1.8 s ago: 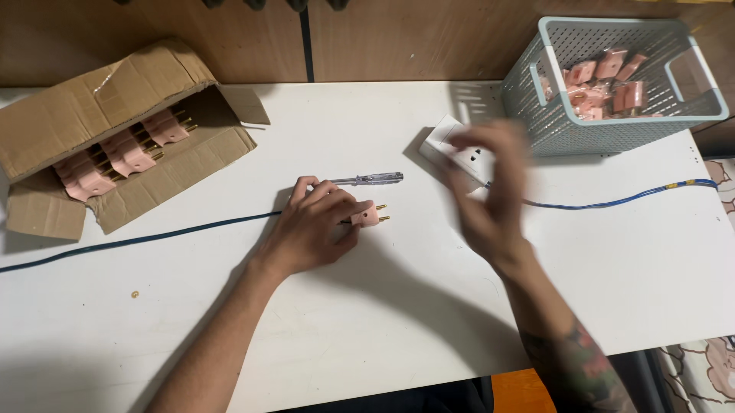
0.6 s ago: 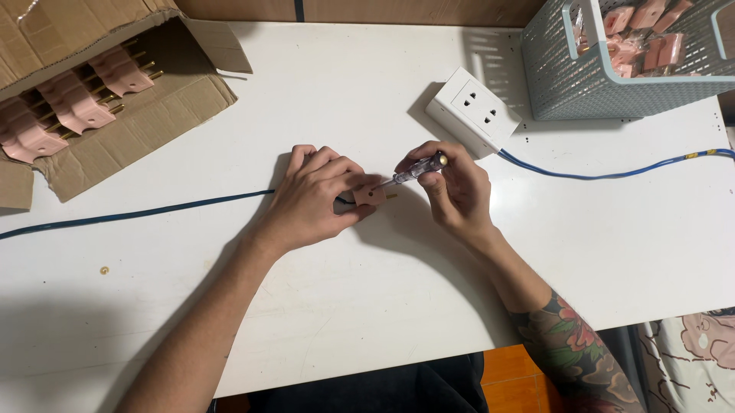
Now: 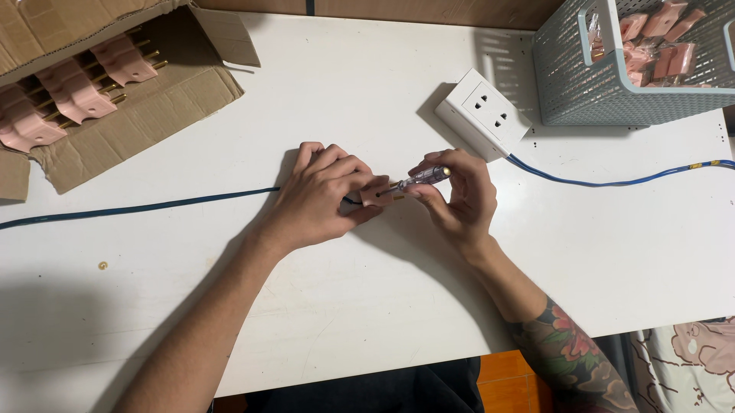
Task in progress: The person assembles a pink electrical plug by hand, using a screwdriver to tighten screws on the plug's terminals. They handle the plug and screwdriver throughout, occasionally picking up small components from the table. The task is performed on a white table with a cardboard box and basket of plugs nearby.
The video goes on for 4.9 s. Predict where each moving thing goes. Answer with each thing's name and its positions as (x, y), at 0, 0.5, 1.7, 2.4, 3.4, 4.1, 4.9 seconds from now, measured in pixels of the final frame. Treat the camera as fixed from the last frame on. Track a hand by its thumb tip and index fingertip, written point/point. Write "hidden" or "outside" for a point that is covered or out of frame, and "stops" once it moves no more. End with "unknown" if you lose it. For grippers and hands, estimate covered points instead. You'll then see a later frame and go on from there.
clear-handled tester screwdriver: (418, 180) (406, 182) (406, 191) (447, 160) (405, 181) (427, 135) (436, 160)
pink plug body: (376, 195) (377, 195) (376, 196) (377, 184) (327, 134) (364, 151) (357, 136)
left hand: (383, 210)/(370, 196) (383, 210)/(365, 203) (380, 211)/(381, 195) (384, 201)/(371, 189) (297, 132)/(316, 107) (362, 156)/(364, 127) (346, 145)/(344, 110)
right hand: (410, 188)/(430, 161) (414, 179)/(409, 145) (405, 197)/(409, 169) (460, 161)/(487, 143) (423, 178)/(418, 169) (439, 147)/(436, 130) (436, 155)/(433, 146)

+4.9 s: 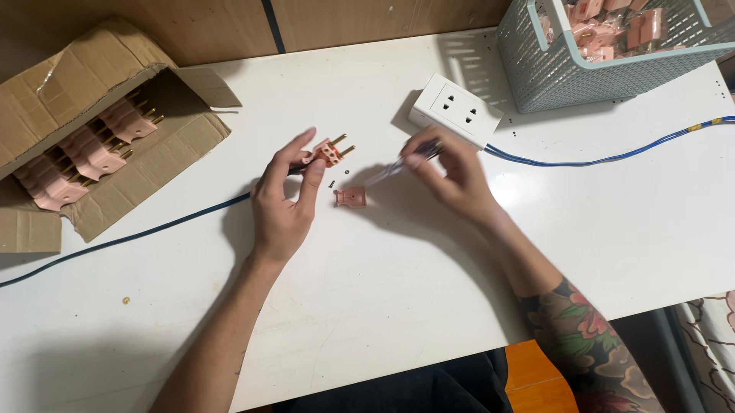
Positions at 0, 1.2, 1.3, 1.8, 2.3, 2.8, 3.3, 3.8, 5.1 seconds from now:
clear-handled tester screwdriver: (404, 163) (431, 144) (432, 142) (427, 147) (405, 173) (399, 177) (396, 181) (391, 182) (404, 169)
pink plug body: (327, 153) (361, 198) stops
dark blue cable with stripped end: (138, 235) (141, 252) (140, 253) (141, 251) (149, 249) stops
left hand: (318, 162)/(310, 131) (345, 194)/(348, 176) (335, 188)/(342, 177) (334, 187)/(340, 180) (368, 208)/(359, 196) (369, 209)/(361, 196) (372, 209)/(361, 199) (377, 205)/(369, 196) (373, 205)/(368, 192)
right hand: (406, 158)/(402, 151) (433, 138)/(431, 115) (434, 138)/(433, 115) (425, 148)/(432, 110) (396, 180)/(399, 136) (388, 187)/(388, 147) (380, 188)/(386, 143) (388, 184)/(375, 154) (412, 171)/(423, 126)

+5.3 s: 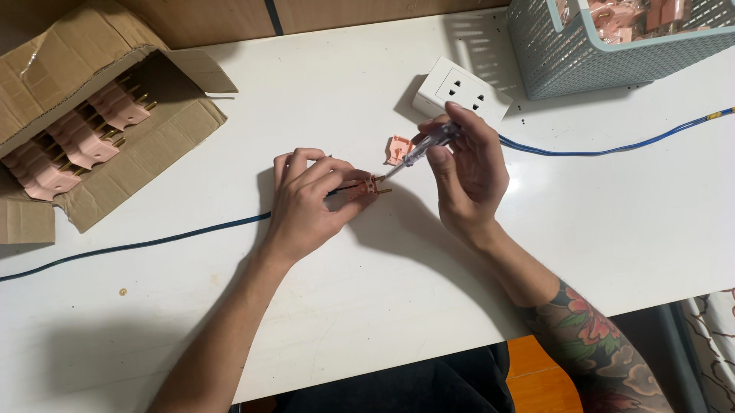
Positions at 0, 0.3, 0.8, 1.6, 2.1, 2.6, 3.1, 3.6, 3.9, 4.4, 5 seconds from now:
clear-handled tester screwdriver: (421, 148) (401, 160) (396, 167) (404, 167) (416, 151) (402, 158) (396, 163) stops
left hand: (372, 195)/(366, 178) (375, 195)/(366, 181) (374, 195)/(366, 183) (375, 195)/(368, 182) (351, 173)/(345, 156) (376, 200)/(368, 183) stops
right hand: (435, 149)/(452, 105) (405, 162)/(415, 130) (392, 170)/(400, 138) (408, 170)/(408, 132) (428, 152)/(442, 116) (403, 159)/(411, 125) (396, 165)/(403, 134) (392, 168)/(402, 138) (388, 172)/(403, 141) stops

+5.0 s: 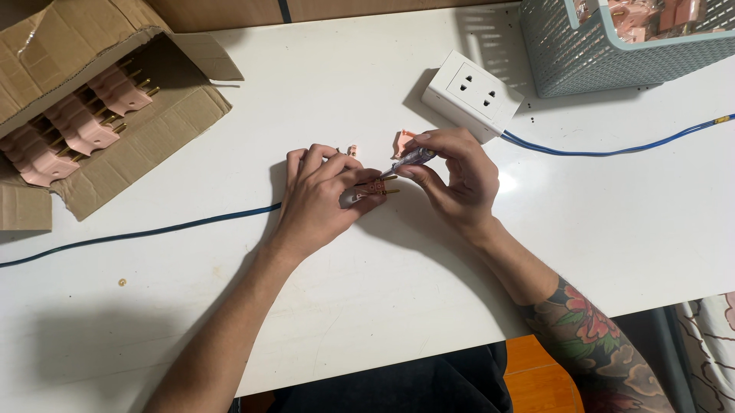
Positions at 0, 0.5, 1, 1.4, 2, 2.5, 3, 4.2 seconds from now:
clear-handled tester screwdriver: (408, 161) (409, 157) (408, 159) (406, 161) (404, 161) (405, 158) (408, 156) (397, 176)
right hand: (400, 168)/(416, 140) (420, 158)/(420, 121) (417, 160)/(408, 133) (416, 162)/(413, 129) (407, 166)/(406, 125) (398, 169)/(406, 126) (412, 159)/(418, 116) (393, 180)/(391, 146)

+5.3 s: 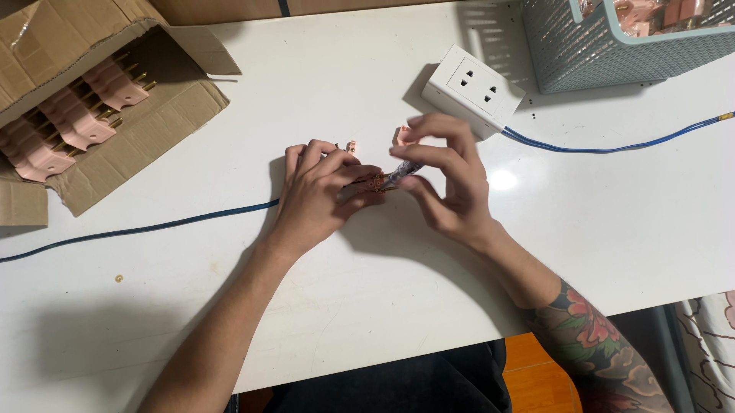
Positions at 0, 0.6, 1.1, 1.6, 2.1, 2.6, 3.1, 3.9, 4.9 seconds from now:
clear-handled tester screwdriver: (401, 173) (403, 170) (402, 174) (399, 178) (401, 174) (407, 169) (434, 111) (413, 119) (413, 119)
dark blue cable with stripped end: (145, 228) (144, 229) (143, 227) (144, 227) (144, 228) (143, 228) (131, 235) (126, 242) (128, 242)
left hand: (386, 201)/(377, 175) (385, 200)/(377, 174) (385, 200)/(376, 174) (384, 199)/(374, 175) (385, 198)/(376, 172) (385, 200)/(377, 165) (384, 199)/(372, 151) (364, 177)/(372, 158) (368, 179)/(375, 163)
right hand: (400, 178)/(393, 149) (412, 171)/(397, 140) (407, 181)/(390, 150) (392, 192)/(386, 160) (404, 179)/(393, 145) (411, 171)/(397, 139) (450, 131)/(450, 112) (375, 201)/(378, 167) (397, 175)/(401, 168)

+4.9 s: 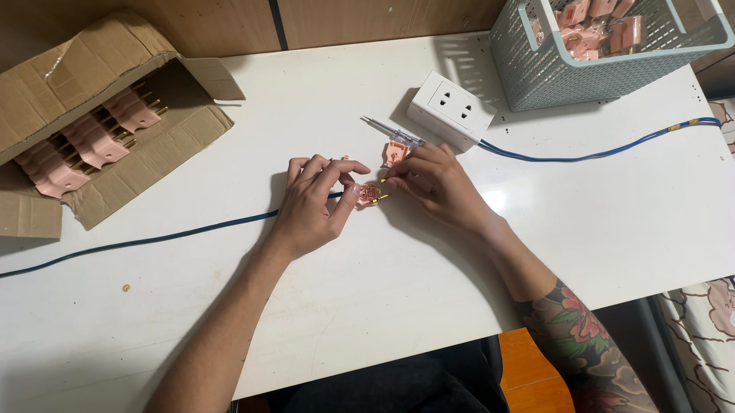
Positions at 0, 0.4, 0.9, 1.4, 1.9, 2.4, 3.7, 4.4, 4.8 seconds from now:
dark blue cable with stripped end: (147, 241) (149, 240) (152, 239) (156, 237) (160, 216) (179, 204) stops
brass plug pin: (382, 197) (378, 198) (375, 198) (385, 181) (391, 183) (377, 178) (373, 185) (377, 189) (375, 191)
left hand: (361, 187)/(366, 173) (361, 188)/(368, 173) (360, 186)/(366, 172) (347, 170)/(353, 159) (292, 124)/(305, 127) (376, 180)/(380, 189) (370, 201)/(370, 182) (365, 206)/(365, 193) (366, 208)/(365, 193)
right hand: (387, 184)/(390, 178) (380, 194)/(379, 179) (372, 212)/(376, 193) (391, 183)/(395, 177) (405, 168)/(400, 164) (388, 183)/(382, 176) (384, 184)/(378, 181) (386, 187)/(386, 178) (384, 190)/(384, 185)

